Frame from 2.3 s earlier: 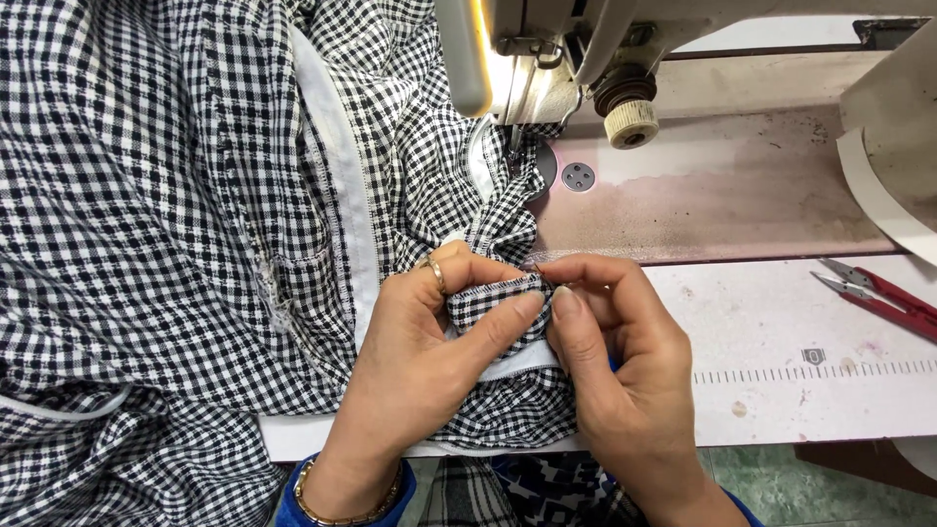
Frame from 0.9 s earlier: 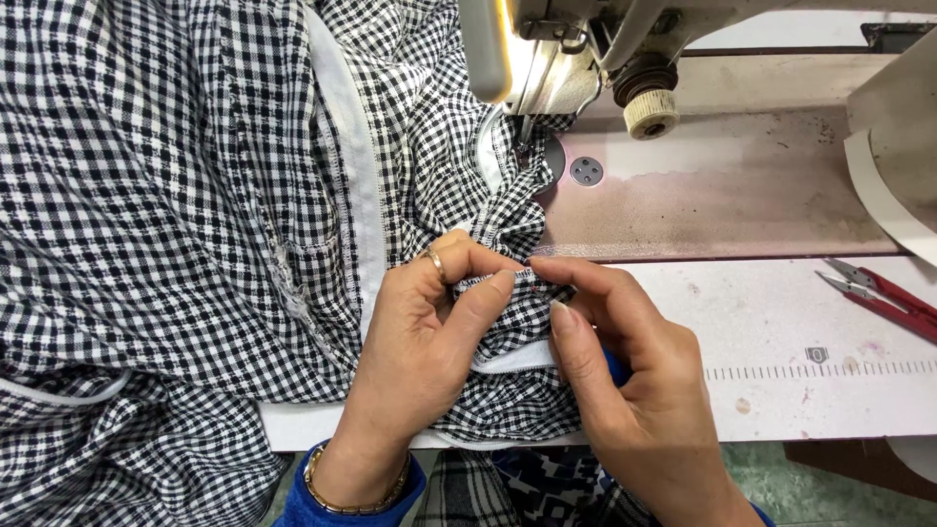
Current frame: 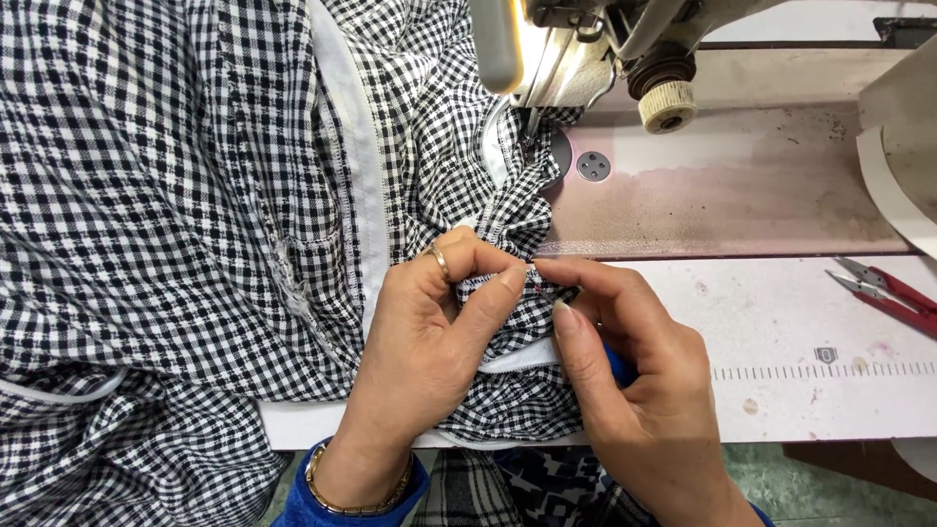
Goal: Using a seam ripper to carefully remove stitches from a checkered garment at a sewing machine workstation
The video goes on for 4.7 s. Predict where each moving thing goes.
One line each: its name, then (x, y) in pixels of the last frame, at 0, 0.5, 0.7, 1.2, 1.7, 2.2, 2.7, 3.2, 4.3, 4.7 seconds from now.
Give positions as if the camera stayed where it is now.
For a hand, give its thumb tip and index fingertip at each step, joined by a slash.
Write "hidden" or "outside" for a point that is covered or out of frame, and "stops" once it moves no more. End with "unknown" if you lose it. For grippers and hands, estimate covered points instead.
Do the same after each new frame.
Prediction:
black-and-white checkered garment: (290, 233) (290, 234) (291, 233) (282, 228) (281, 229) (282, 233) (280, 236) (265, 234) stops
blue-handled seam ripper: (615, 360) (611, 357) (594, 346) (666, 283) (644, 271) (590, 299) (714, 239) (635, 285) (601, 365) (599, 367)
left hand: (520, 268)/(524, 293) (521, 270)/(528, 292) (524, 276)/(531, 297) (516, 272)/(523, 288) (536, 293)/(531, 278) (531, 283)/(527, 282) (531, 287)/(519, 294) (505, 312)/(504, 294) (486, 290)/(507, 285) (493, 289)/(510, 291)
right hand: (559, 318)/(543, 271) (556, 313)/(543, 268) (550, 303)/(537, 279) (612, 267)/(610, 237) (568, 278)/(575, 272) (559, 284)/(556, 288) (664, 234)/(679, 231) (573, 285)/(575, 292) (551, 321)/(534, 284) (547, 322)/(531, 284)

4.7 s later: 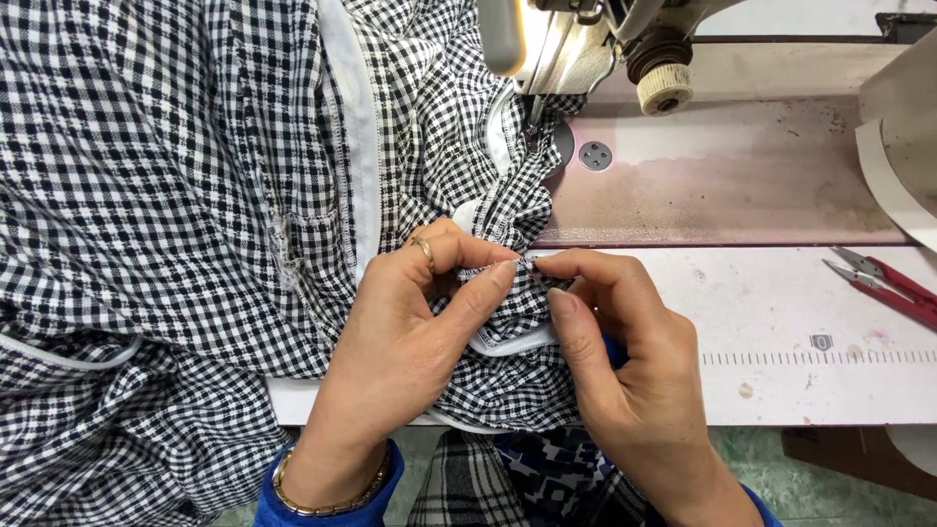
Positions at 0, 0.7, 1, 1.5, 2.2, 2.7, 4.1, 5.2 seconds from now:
blue-handled seam ripper: (609, 346) (611, 347) (615, 347) (621, 347) (617, 346) (615, 344) hidden (614, 280)
left hand: (507, 269)/(523, 272) (524, 279)/(528, 277) (522, 280)/(518, 285) (512, 265)/(520, 270) (511, 264)/(522, 277) (512, 268)/(526, 278) stops
right hand: (559, 302)/(543, 266) (567, 294)/(560, 273) (597, 298)/(576, 286) (564, 300)/(539, 267) (564, 302)/(543, 267) (564, 298)/(542, 267) (571, 289)/(546, 266) (567, 264)/(578, 270)

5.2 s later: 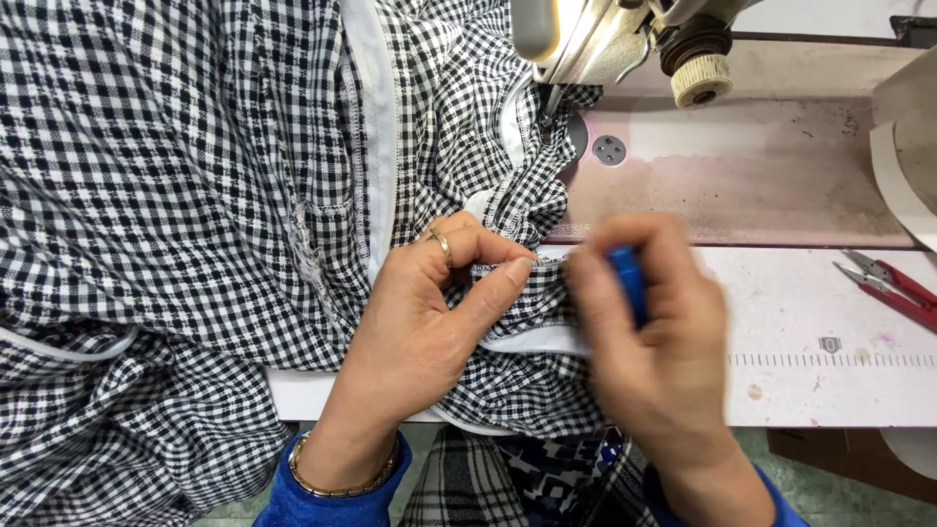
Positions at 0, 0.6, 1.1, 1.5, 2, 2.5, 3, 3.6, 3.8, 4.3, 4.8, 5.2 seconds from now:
black-and-white checkered garment: (300, 211) (294, 202) (292, 205) (287, 205) (273, 197) (291, 182) (297, 189) (302, 193) (303, 195) stops
blue-handled seam ripper: (625, 275) (666, 272) (635, 269) (648, 300) (682, 269) (699, 229) (647, 306) (642, 305) (640, 305) (638, 306) (639, 307) (645, 314)
left hand: (524, 265)/(531, 275) (520, 258)/(530, 272) (526, 261)/(532, 272) (539, 257)/(546, 264) (537, 242)/(518, 246) (560, 240)/(550, 224) (540, 227)/(559, 227) (542, 229)/(561, 230) (541, 227)/(562, 231) (549, 224)/(559, 237) (548, 224)/(558, 242) (551, 226)/(560, 246)
right hand: (577, 258)/(588, 264) (607, 259)/(619, 260) (580, 258)/(593, 268) (572, 303)/(587, 252) (618, 262)/(627, 265) (625, 234)/(645, 168) (592, 259)/(570, 211) (587, 263)/(566, 221) (585, 261)/(567, 222) (580, 266)/(565, 223) (582, 264)/(565, 224) (591, 267)/(568, 225)

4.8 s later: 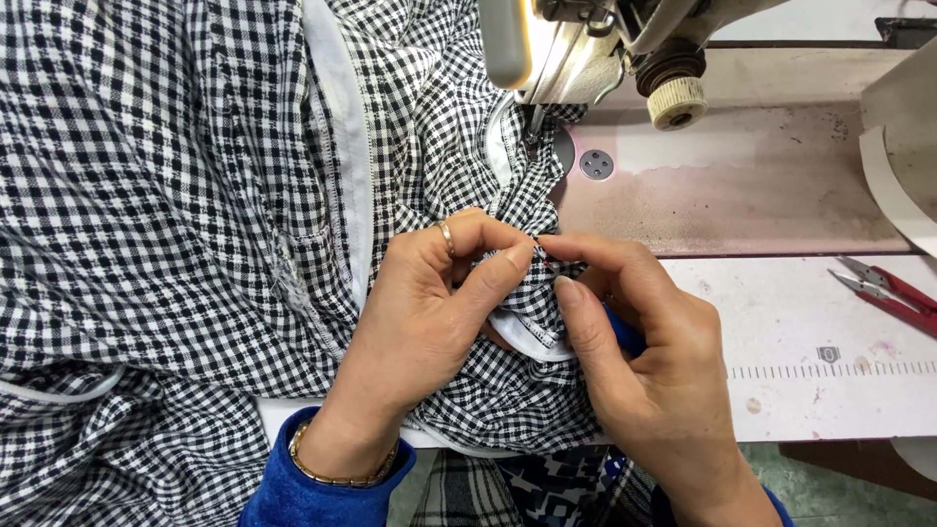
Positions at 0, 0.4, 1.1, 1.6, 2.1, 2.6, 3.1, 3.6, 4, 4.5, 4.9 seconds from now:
blue-handled seam ripper: (622, 331) (629, 338) (626, 334) (608, 330) (668, 353) (642, 346) (638, 344) (633, 338) (637, 340) (642, 344) (646, 346)
left hand: (528, 249)/(540, 266) (531, 251)/(541, 270) (529, 252)/(540, 271) (535, 269)/(540, 291) (538, 263)/(553, 267) (536, 260)/(550, 264) (538, 263)/(556, 264) (549, 273)/(550, 272) (552, 273)/(546, 279) (544, 267)/(549, 273) (544, 266)/(554, 269)
right hand: (563, 289)/(544, 248) (572, 292)/(548, 249) (568, 290)/(548, 250) (563, 278)/(558, 273) (611, 290)/(587, 262) (588, 297)/(566, 259) (589, 293)/(569, 254) (576, 274)/(552, 251) (591, 261)/(565, 248) (613, 285)/(584, 257) (590, 296)/(569, 263)

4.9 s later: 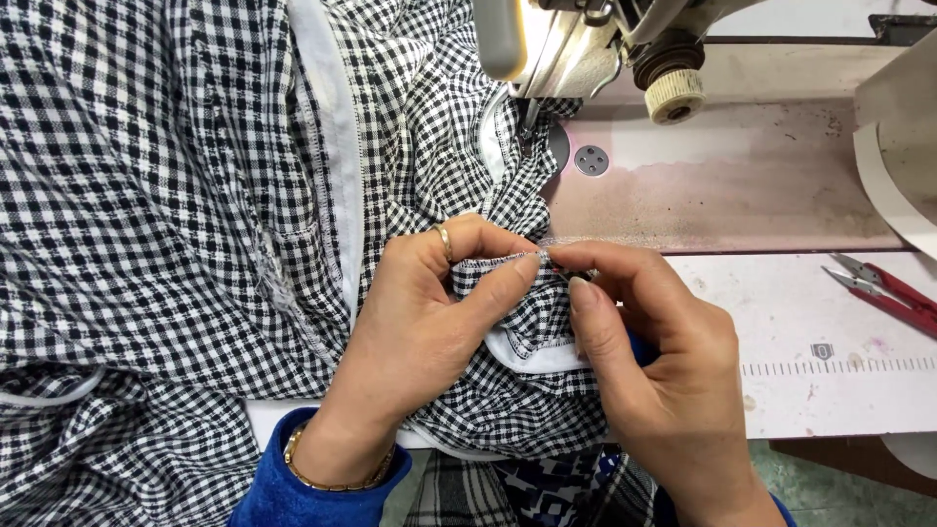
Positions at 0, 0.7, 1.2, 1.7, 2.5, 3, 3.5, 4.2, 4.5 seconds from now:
black-and-white checkered garment: (275, 230) (288, 234) (371, 169) (454, 138) (410, 159) hidden hidden (190, 215) (215, 220)
blue-handled seam ripper: (635, 343) (637, 343) (595, 323) hidden hidden hidden (885, 405) (628, 358) (623, 345)
left hand: (533, 262)/(543, 264) (536, 259)/(548, 270) (439, 269)/(447, 269) (525, 199)/(552, 179) (452, 230)/(452, 233) unknown
right hand: (579, 292)/(558, 258) (582, 292)/(564, 260) (556, 280)/(539, 254) (816, 187)/(769, 161) (632, 257)/(598, 244) unknown

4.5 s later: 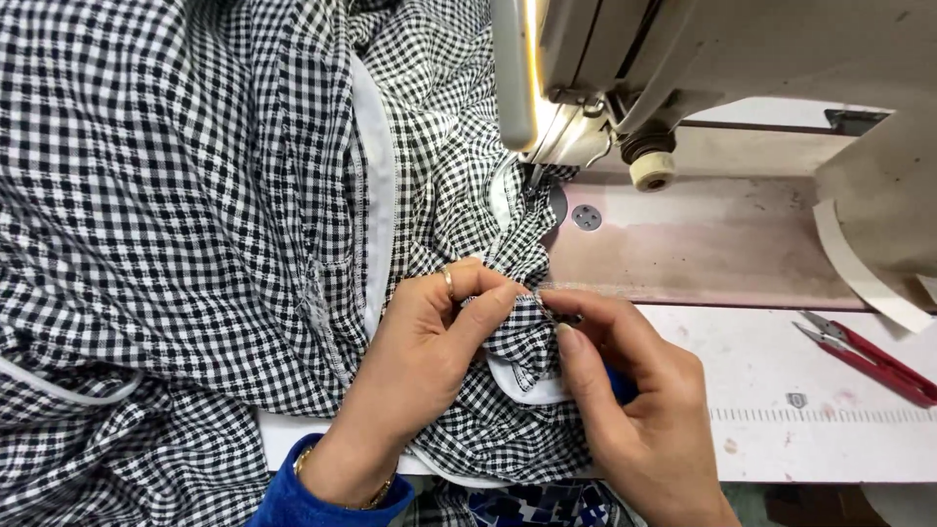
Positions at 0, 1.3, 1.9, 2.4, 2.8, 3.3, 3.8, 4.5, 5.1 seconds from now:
black-and-white checkered garment: (293, 261) (304, 271) (302, 272) (303, 273) (304, 273) (307, 276) stops
blue-handled seam ripper: (618, 382) (610, 385) (606, 382) (605, 383) (596, 376) hidden hidden (617, 382) (643, 394)
left hand: (516, 287)/(522, 321) (517, 301)/(532, 316) (520, 305)/(531, 316) (521, 303)/(533, 314) (535, 323)/(533, 324) (540, 323)/(530, 332) (538, 317)/(532, 324) (524, 308)/(532, 313) (530, 325)/(541, 316)
right hand: (568, 338)/(547, 301) (559, 345)/(547, 308) (558, 340)/(546, 309) (558, 337)/(546, 307) (553, 328)/(544, 292) (570, 317)/(548, 299) (613, 319)/(591, 304) (561, 340)/(551, 311) (590, 337)/(573, 310)

